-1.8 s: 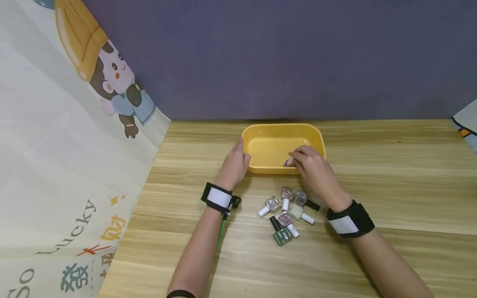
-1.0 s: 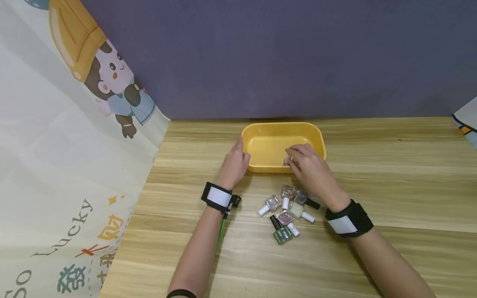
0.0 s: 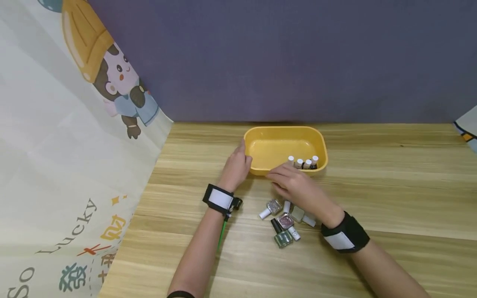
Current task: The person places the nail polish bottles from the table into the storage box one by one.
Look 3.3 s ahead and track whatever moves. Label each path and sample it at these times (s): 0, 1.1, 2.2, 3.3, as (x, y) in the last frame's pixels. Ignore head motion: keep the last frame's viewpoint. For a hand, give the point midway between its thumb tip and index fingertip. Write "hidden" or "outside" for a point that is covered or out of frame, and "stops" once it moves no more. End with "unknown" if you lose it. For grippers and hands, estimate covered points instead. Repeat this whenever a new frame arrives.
silver glitter nail polish bottle with white cap: (272, 209) (268, 211) (269, 202) (270, 191)
right hand: (271, 182) (264, 216) (269, 206) (270, 191)

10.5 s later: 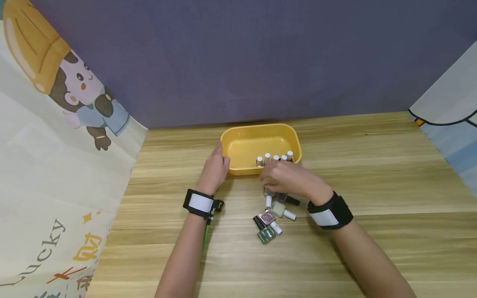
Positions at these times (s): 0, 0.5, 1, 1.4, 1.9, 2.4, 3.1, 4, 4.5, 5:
bronze glitter nail polish bottle with white cap: (268, 195) (269, 195) (269, 196) (267, 197) (265, 196) (264, 189) (270, 176) (277, 161) (282, 154) (287, 147)
right hand: (267, 186) (274, 196) (272, 199) (270, 201) (267, 202) (263, 194) (268, 179) (275, 162) (282, 153) (287, 148)

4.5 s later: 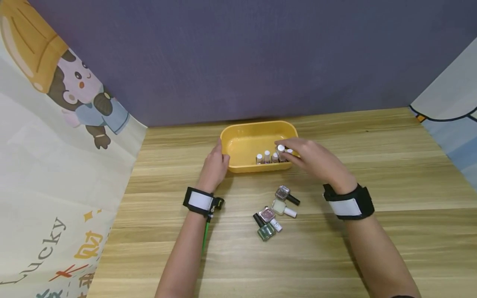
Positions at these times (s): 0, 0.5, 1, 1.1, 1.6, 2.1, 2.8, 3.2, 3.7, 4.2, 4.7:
bronze glitter nail polish bottle with white cap: (282, 151) (286, 144) (289, 140) (289, 139) (289, 140) (289, 140) (289, 142) stops
right hand: (281, 150) (286, 145) (289, 140) (289, 139) (290, 139) (290, 139) (289, 143) stops

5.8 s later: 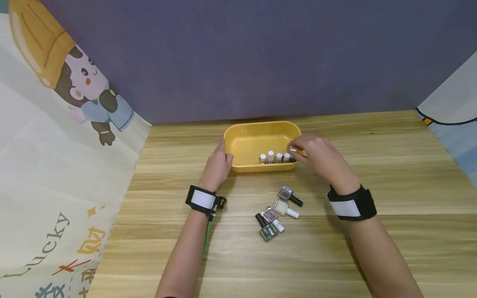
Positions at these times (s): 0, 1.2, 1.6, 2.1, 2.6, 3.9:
right hand: (293, 152) (298, 179) (295, 183) (295, 195) stops

